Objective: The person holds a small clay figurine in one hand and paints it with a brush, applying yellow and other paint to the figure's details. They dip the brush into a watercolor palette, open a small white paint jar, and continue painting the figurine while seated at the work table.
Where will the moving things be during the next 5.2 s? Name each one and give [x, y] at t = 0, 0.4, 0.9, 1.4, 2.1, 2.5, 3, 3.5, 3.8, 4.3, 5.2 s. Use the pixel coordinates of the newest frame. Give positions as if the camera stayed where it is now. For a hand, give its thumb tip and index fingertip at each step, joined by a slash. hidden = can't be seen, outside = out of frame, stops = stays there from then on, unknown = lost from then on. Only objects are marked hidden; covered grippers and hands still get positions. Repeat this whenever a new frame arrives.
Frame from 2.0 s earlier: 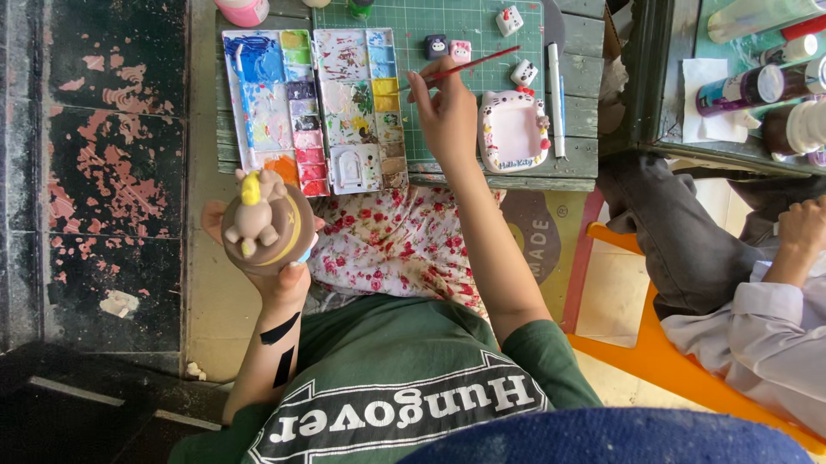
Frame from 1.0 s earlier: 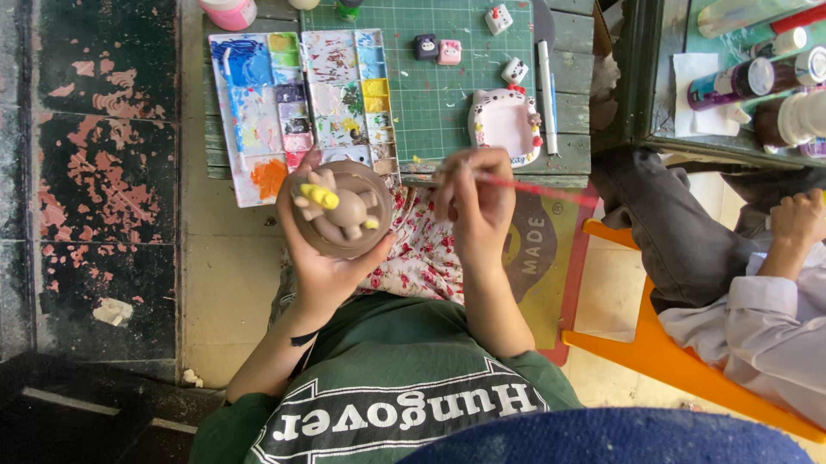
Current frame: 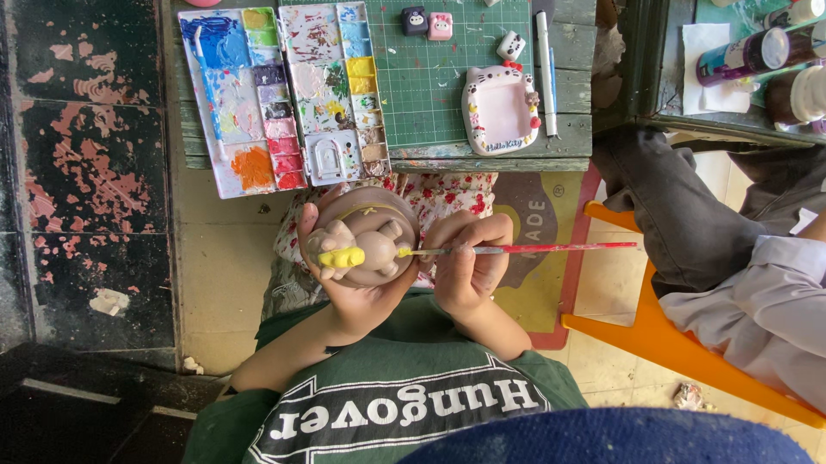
clay animal figurine with yellow details: [365, 240] [368, 249] [371, 255] [373, 268] [379, 274] [377, 276] [375, 270] [365, 278] stops
red-handled paintbrush: [519, 249] [514, 260] [513, 267] [504, 272] [511, 277] [508, 276] [505, 282] [490, 291] [483, 295] [481, 305] [489, 303]
left hand: [417, 261]/[311, 230] [417, 268]/[319, 230] [420, 269]/[331, 250] [423, 283]/[323, 247] [427, 285]/[336, 257] [428, 290]/[333, 258] [425, 280]/[333, 257] [412, 290]/[320, 272] [408, 294]/[316, 263] [407, 290]/[329, 263] [411, 287]/[325, 261]
right hand: [461, 247]/[466, 239] [455, 258]/[460, 247] [453, 264]/[460, 255] [459, 273]/[460, 265] [461, 277]/[463, 268] [464, 276]/[465, 270] [458, 281]/[460, 271] [439, 291]/[444, 279] [433, 293]/[438, 284] [438, 296]/[437, 287] [447, 287]/[445, 280]

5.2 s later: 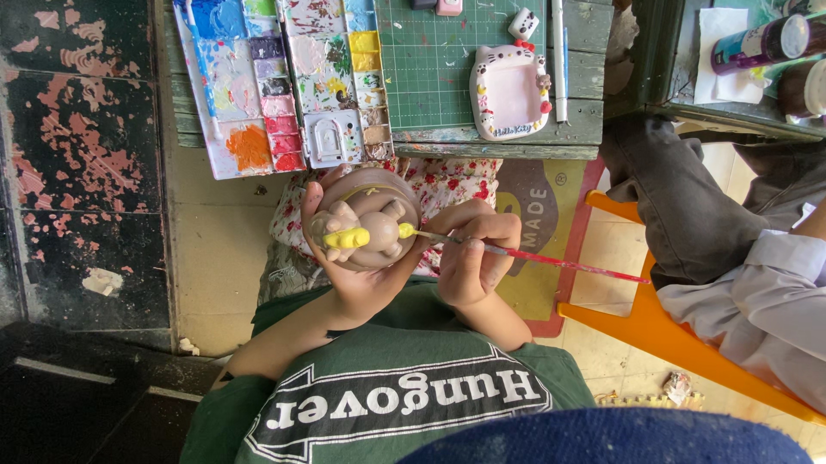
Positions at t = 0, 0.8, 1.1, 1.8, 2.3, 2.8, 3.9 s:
clay animal figurine with yellow details: [366, 222] [372, 212] [371, 210] [366, 205] [367, 205] [364, 204] [402, 211]
red-handled paintbrush: [529, 256] [523, 255] [522, 258] [520, 246] [518, 231] [519, 221] [537, 181]
left hand: [426, 244]/[320, 199] [429, 240]/[314, 188] [428, 240]/[314, 187] [425, 229]/[310, 177] [421, 233]/[317, 184] [423, 230]/[318, 182] [407, 268]/[414, 177]
right hand: [475, 236]/[472, 230] [463, 235]/[464, 229] [460, 236]/[462, 229] [466, 226]/[465, 218] [466, 221]/[462, 215] [483, 209]/[473, 207] [483, 207]/[473, 209]

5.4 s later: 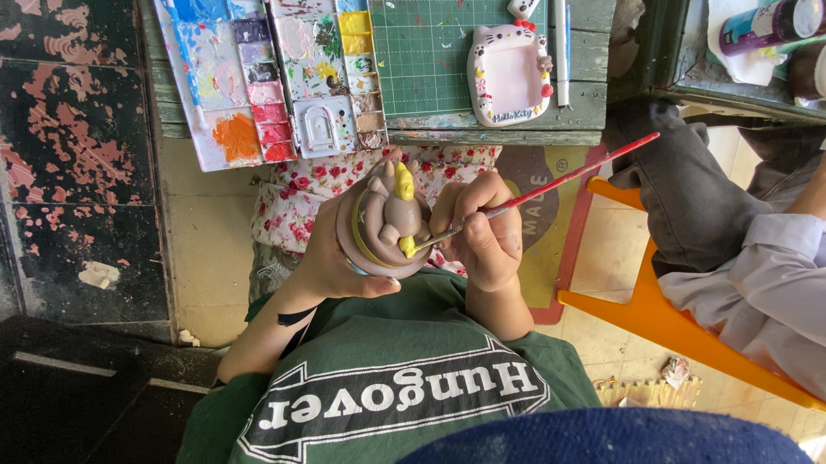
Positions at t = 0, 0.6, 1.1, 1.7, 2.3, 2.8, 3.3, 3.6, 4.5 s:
red-handled paintbrush: [534, 193] [525, 201] [514, 208] [516, 206] [519, 206] [520, 211] [539, 231] [543, 226] [536, 225]
left hand: [392, 286]/[397, 177] [397, 288]/[392, 175] [392, 293]/[387, 180] [391, 293]/[388, 187] [393, 291]/[388, 186] [400, 286]/[387, 171] [413, 283]/[375, 164] [418, 282]/[376, 160] [412, 283]/[374, 168]
right hand: [479, 219]/[466, 219] [476, 227]/[465, 225] [465, 233]/[455, 231] [467, 230]/[456, 229] [465, 229]/[455, 227] [484, 226]/[471, 225] [479, 238]/[469, 231] stops

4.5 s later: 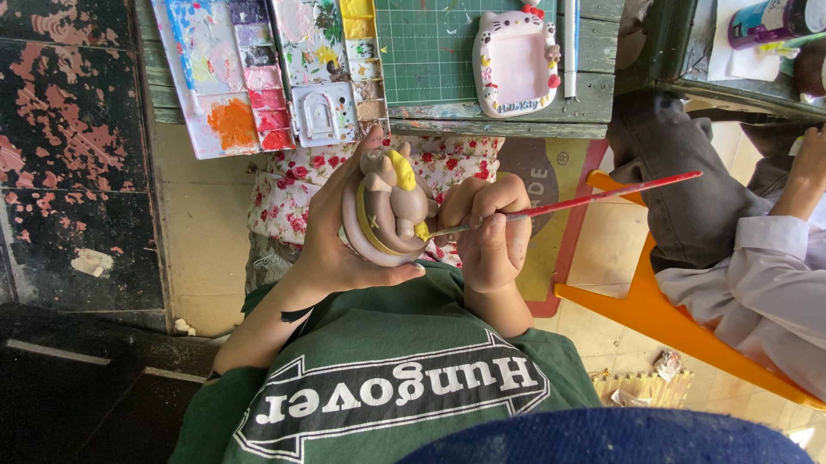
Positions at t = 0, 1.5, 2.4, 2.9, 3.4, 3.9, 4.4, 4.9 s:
clay animal figurine with yellow details: [387, 210] [353, 241] [353, 240] [365, 227] [367, 227] [363, 224] [360, 221] [359, 216]
red-handled paintbrush: [561, 205] [520, 198] [530, 205] [532, 191] [532, 186] [532, 183] [522, 188] [528, 181]
left hand: [417, 273]/[375, 141] [392, 246]/[288, 270] [382, 252]/[335, 298] [384, 242]/[336, 281] [386, 242]/[328, 281] [393, 214]/[333, 273] [391, 217]/[328, 273] [384, 232]/[304, 205]
right hand: [493, 218]/[480, 215] [487, 214]/[469, 211] [458, 214]/[460, 217] [459, 203]/[461, 207] [461, 201]/[463, 202] [470, 195]/[469, 196] [456, 201]/[457, 202] [482, 189]/[473, 193]

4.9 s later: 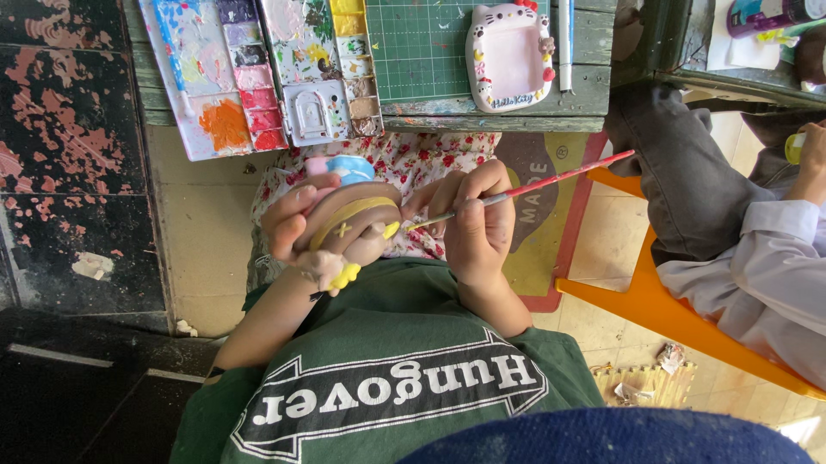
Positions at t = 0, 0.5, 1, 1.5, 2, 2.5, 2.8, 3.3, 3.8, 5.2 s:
clay animal figurine with yellow details: [350, 224] [357, 217] [363, 222] [373, 215] [372, 210] [363, 230] [373, 235] [367, 249] [372, 237] [512, 284]
red-handled paintbrush: [519, 191] [540, 228] [541, 273] [562, 246] [573, 216] [578, 249] [593, 227] [633, 214] [566, 148] outside
left hand: [375, 239]/[293, 215] [377, 284]/[340, 157] [373, 292]/[351, 165] [380, 285]/[362, 158] [350, 264]/[383, 155] [284, 214]/[393, 183] [297, 203]/[405, 201] [304, 213]/[398, 223] [317, 264]/[394, 185] [507, 297]/[530, 240]
right hand: [473, 199]/[464, 202] [486, 235]/[479, 223] [466, 273]/[460, 249] [492, 249]/[478, 233] [522, 217]/[513, 205] [437, 242]/[452, 229] [455, 242]/[453, 224] [543, 232]/[522, 216] [595, 129]/[592, 164] [746, 316]/[689, 281]

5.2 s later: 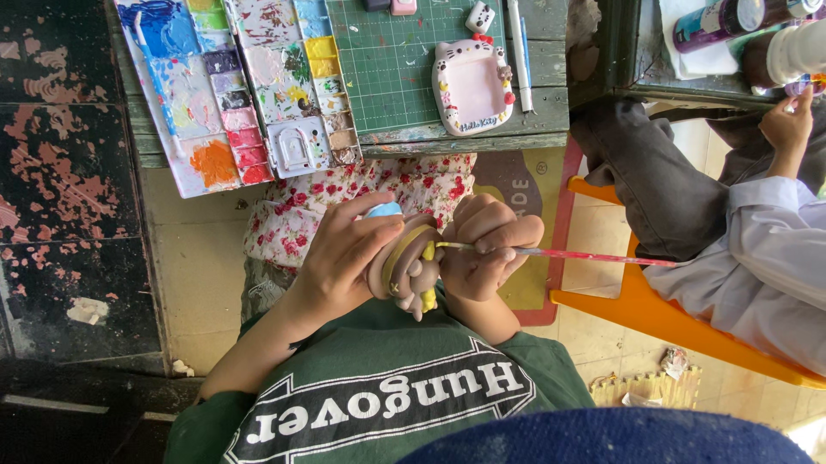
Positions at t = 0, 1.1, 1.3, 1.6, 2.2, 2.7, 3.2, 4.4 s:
clay animal figurine with yellow details: [405, 255] [413, 255] [418, 257] [419, 258] [428, 256] [424, 259] [422, 260] [424, 266]
red-handled paintbrush: [558, 254] [556, 285] [558, 290] [552, 294] [562, 292] [558, 298] [557, 299] [553, 303]
left hand: [411, 267]/[403, 225] [413, 268]/[412, 219] [414, 267]/[416, 221] [419, 270]/[418, 225] [422, 263]/[427, 222] [421, 265]/[423, 226] [417, 265]/[420, 227] [420, 271]/[423, 234]
right hand: [506, 255]/[493, 243] [489, 269]/[473, 251] [492, 268]/[481, 252] [500, 279]/[482, 257] [504, 274]/[486, 255] [496, 282]/[480, 260] [494, 283]/[476, 262] [498, 292]/[479, 269]

